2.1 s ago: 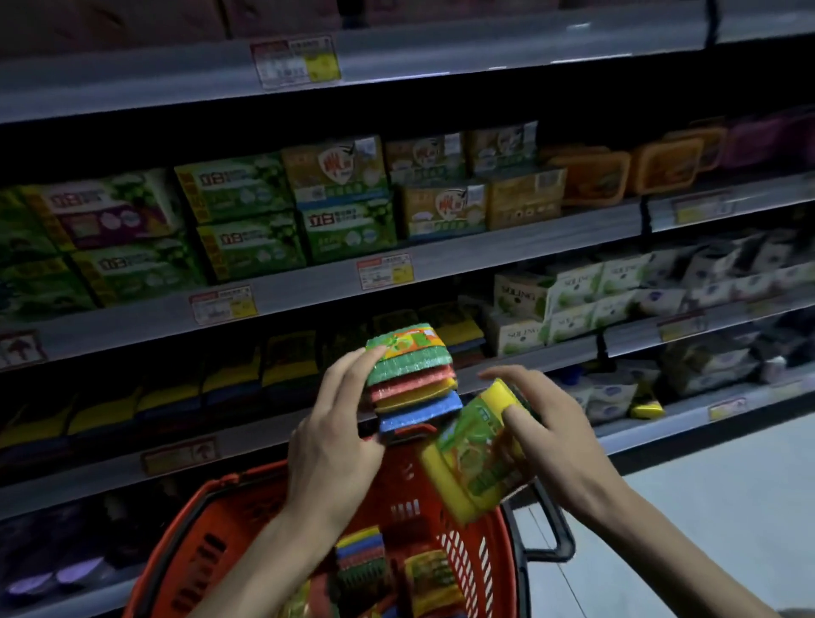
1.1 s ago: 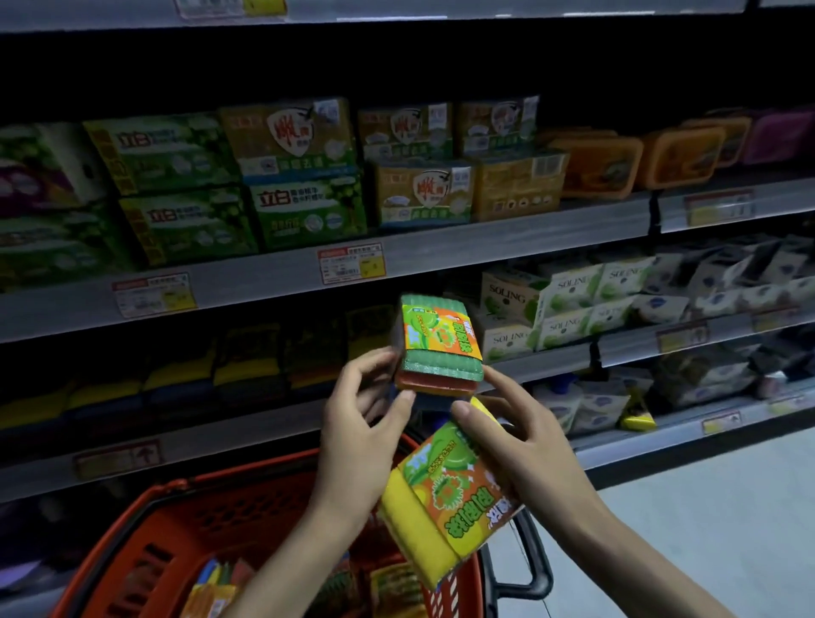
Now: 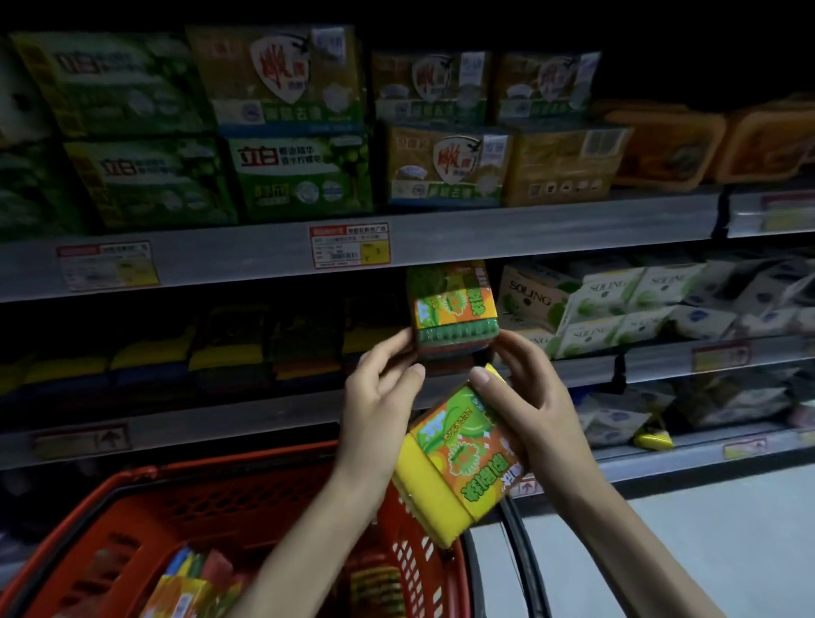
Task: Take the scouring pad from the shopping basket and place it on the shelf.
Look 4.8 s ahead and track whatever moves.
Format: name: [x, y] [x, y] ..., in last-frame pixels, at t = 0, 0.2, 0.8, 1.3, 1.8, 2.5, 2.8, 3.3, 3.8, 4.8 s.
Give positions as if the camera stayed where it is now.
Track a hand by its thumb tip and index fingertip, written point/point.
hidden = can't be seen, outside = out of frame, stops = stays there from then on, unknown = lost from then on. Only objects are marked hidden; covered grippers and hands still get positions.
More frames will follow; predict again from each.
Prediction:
yellow-faced scouring pad pack: [458, 459] [462, 448] [466, 424] [467, 420] [465, 426] [364, 443] [307, 480] [299, 435] [348, 386] [358, 328]
left hand: [418, 366]/[417, 329] [422, 360]/[416, 321] [429, 348]/[429, 317] [425, 342]/[436, 319] [407, 351]/[410, 322] [330, 525]/[325, 395] [285, 589]/[289, 445] [245, 428]/[258, 389] [303, 476]/[307, 434] [346, 422]/[312, 354]
right hand: [476, 378]/[487, 329] [480, 372]/[489, 323] [472, 349]/[484, 306] [474, 346]/[488, 311] [483, 352]/[490, 307] [409, 448]/[401, 361] [349, 504]/[341, 390] [340, 475]/[358, 411] [362, 427]/[395, 406] [392, 402]/[395, 354]

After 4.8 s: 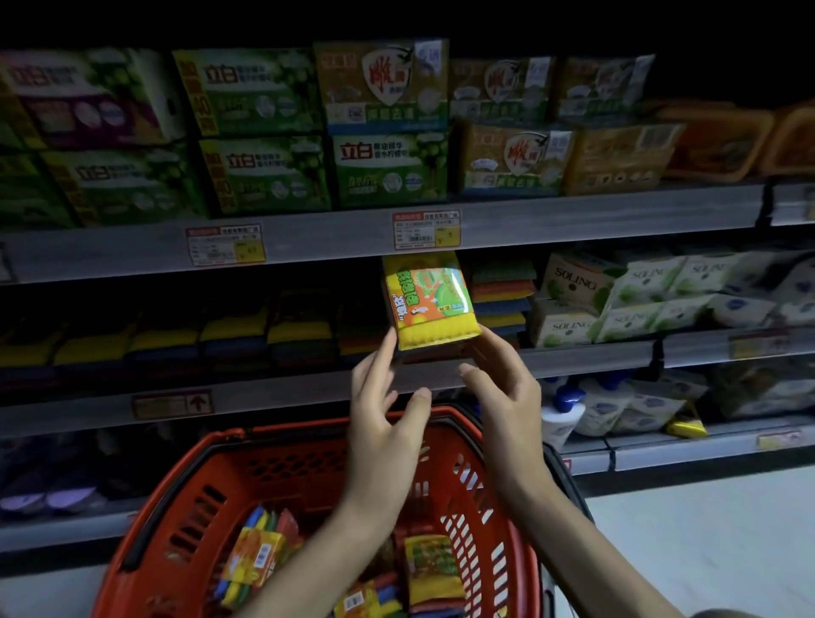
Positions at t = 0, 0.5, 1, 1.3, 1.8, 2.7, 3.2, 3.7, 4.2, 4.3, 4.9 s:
yellow-faced scouring pad pack: [429, 303] [437, 290] [436, 286] [439, 288] stops
green-faced scouring pad pack: [359, 537] [359, 537] [359, 537] [359, 537] [359, 537] [359, 537] [359, 537] [344, 549] [286, 554] [259, 565] [217, 545]
green-faced scouring pad pack: [368, 600] [368, 600] [368, 600] [368, 600] [368, 600] [368, 600] [368, 600] [368, 600] [368, 600] [368, 600] outside
left hand: [424, 383]/[394, 323] [422, 349]/[406, 303] [421, 332]/[400, 297] [427, 329]/[403, 299] [420, 326]/[400, 296] [371, 422]/[370, 389] [256, 573]/[270, 523] [217, 606]/[229, 575] [251, 582]/[240, 503] [251, 580]/[247, 502] [191, 526]/[211, 531]
right hand: [463, 367]/[465, 326] [457, 357]/[462, 312] [458, 341]/[470, 296] [451, 340]/[473, 298] [453, 339]/[470, 296] [413, 420]/[428, 377] [365, 573]/[372, 514] [356, 564]/[358, 511] [301, 573]/[315, 512] [277, 570]/[287, 519] outside/[339, 582]

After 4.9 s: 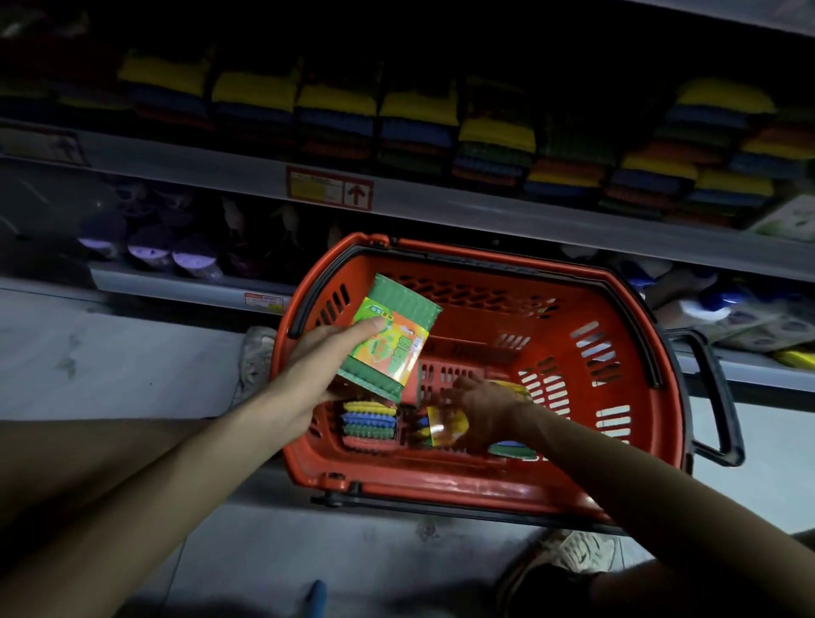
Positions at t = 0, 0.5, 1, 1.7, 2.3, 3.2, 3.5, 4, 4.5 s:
green-faced scouring pad pack: [388, 338] [387, 319] [459, 274] [538, 231] [559, 190] [626, 121] [629, 108] [627, 94] [625, 96]
green-faced scouring pad pack: [441, 426] [454, 401] [560, 323] [611, 349] [584, 398] [570, 326] [571, 301] [573, 279] [576, 253]
left hand: [384, 314]/[370, 325] [383, 288]/[374, 298] [464, 246]/[443, 250] [563, 192]/[518, 207] [591, 158]/[514, 184] [574, 165]/[564, 149] [576, 150]/[575, 120] [593, 143]/[572, 106] [639, 103]/[581, 113]
right hand: [452, 445]/[439, 397] [452, 421]/[459, 379] [626, 311]/[570, 278] [681, 283]/[661, 282] [638, 340]/[647, 232] [675, 260]/[671, 173] [668, 222]/[676, 149] [677, 191]/[673, 128] [681, 155]/[669, 112]

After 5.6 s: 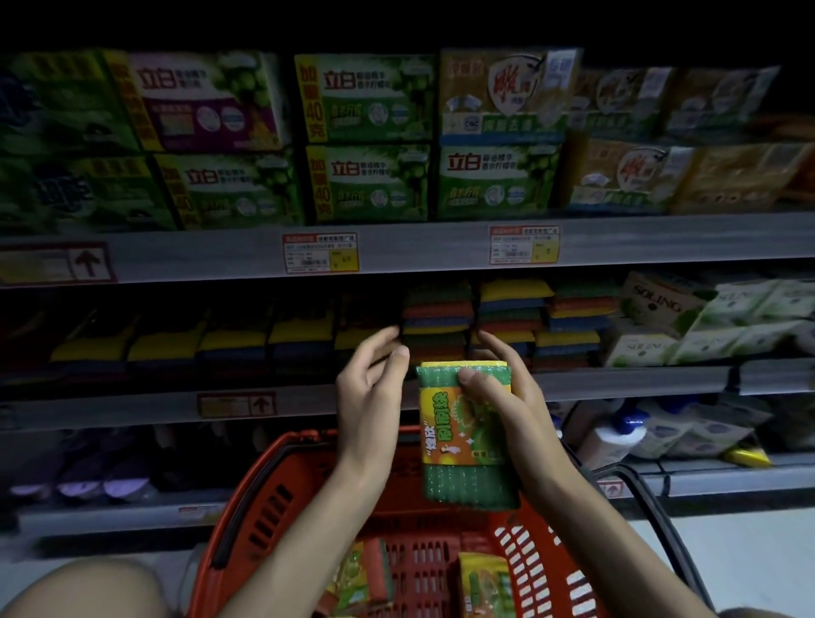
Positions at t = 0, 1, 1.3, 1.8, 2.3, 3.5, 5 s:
green-faced scouring pad pack: [466, 433] [385, 380] [353, 373] [335, 337] [344, 349] [366, 309] [365, 314]
left hand: [404, 346]/[401, 325] [360, 415]/[351, 400] [324, 395]/[329, 391] [308, 375]/[294, 374] [311, 409]/[309, 385] [324, 353]/[311, 329] [334, 377]/[331, 348]
right hand: [465, 378]/[473, 330] [435, 432]/[452, 403] [400, 456]/[388, 432] [342, 463]/[363, 381] [350, 465]/[372, 384] [370, 378]/[404, 322] [390, 396]/[392, 349]

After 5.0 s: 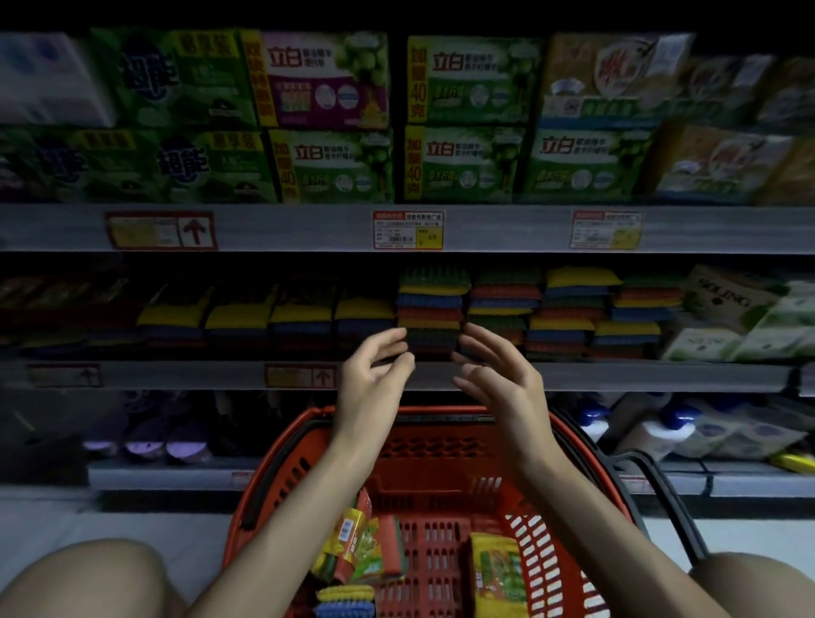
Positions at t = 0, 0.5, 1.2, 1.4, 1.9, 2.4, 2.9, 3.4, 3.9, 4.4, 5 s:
red-faced scouring pad pack: [344, 536] [344, 536] [345, 517] [348, 516] [386, 507] [375, 434] [341, 418] [347, 396] [340, 412] [307, 406] [293, 412]
yellow-faced scouring pad pack: [498, 575] [498, 575] [493, 581] [487, 577] [463, 514] [489, 481] [448, 531] [416, 544] [450, 556] [438, 517] [398, 594]
left hand: [408, 350]/[404, 324] [395, 478]/[401, 454] [357, 549]/[329, 479] [357, 551]/[320, 480] [388, 488]/[386, 490] [356, 422]/[361, 420] [357, 414]/[315, 351] [378, 425]/[310, 324] [359, 441]/[296, 330] [299, 420]/[271, 363] [269, 366]/[268, 367]
right hand: [465, 370]/[464, 327] [462, 491]/[466, 453] [455, 554]/[498, 528] [450, 561]/[480, 536] [460, 477]/[450, 490] [467, 427]/[455, 436] [415, 508]/[408, 383] [392, 524]/[412, 385] [436, 510]/[422, 413] [426, 491]/[404, 444] [372, 505]/[357, 413]

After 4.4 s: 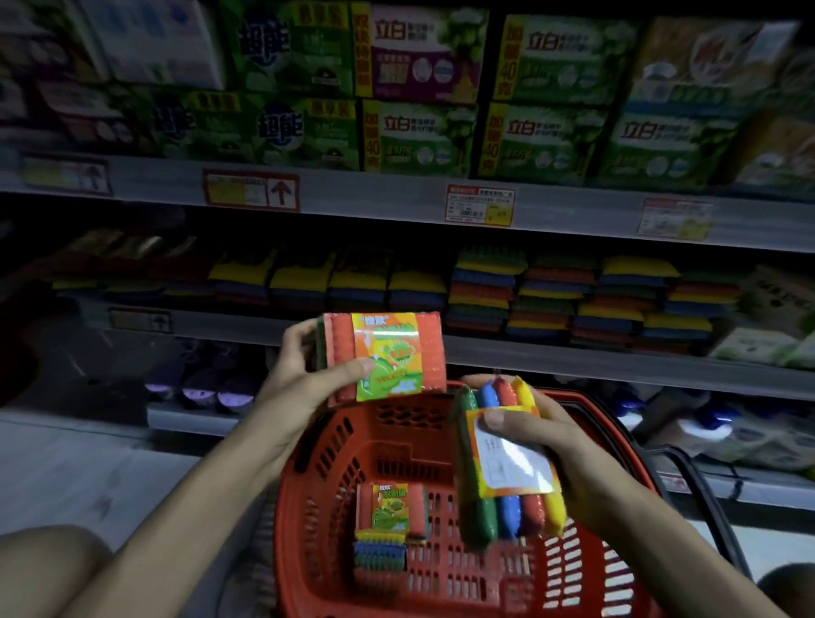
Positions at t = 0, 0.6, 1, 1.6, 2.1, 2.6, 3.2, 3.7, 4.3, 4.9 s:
red-faced scouring pad pack: [383, 357] [371, 360] [402, 332] [407, 291] [402, 269] [413, 262] [417, 265] stops
yellow-faced scouring pad pack: [509, 459] [474, 516] [447, 511] [433, 452] [424, 401] [428, 373] [424, 365] [440, 375] [442, 373] [452, 378]
left hand: [374, 369]/[341, 320] [349, 318]/[337, 323] [378, 348]/[368, 333] [377, 359]/[371, 310] [383, 331]/[370, 289] [397, 308]/[384, 269] [389, 302]/[398, 285] [390, 300]/[386, 299] [395, 308]/[398, 297] [427, 364]/[427, 363]
right hand: [492, 440]/[464, 402] [438, 449]/[424, 370] [420, 446]/[418, 368] [422, 404]/[438, 323] [410, 358]/[434, 285] [420, 324]/[442, 270] [416, 316]/[442, 275] [438, 329]/[452, 288] [442, 326]/[444, 295] [464, 323]/[462, 347]

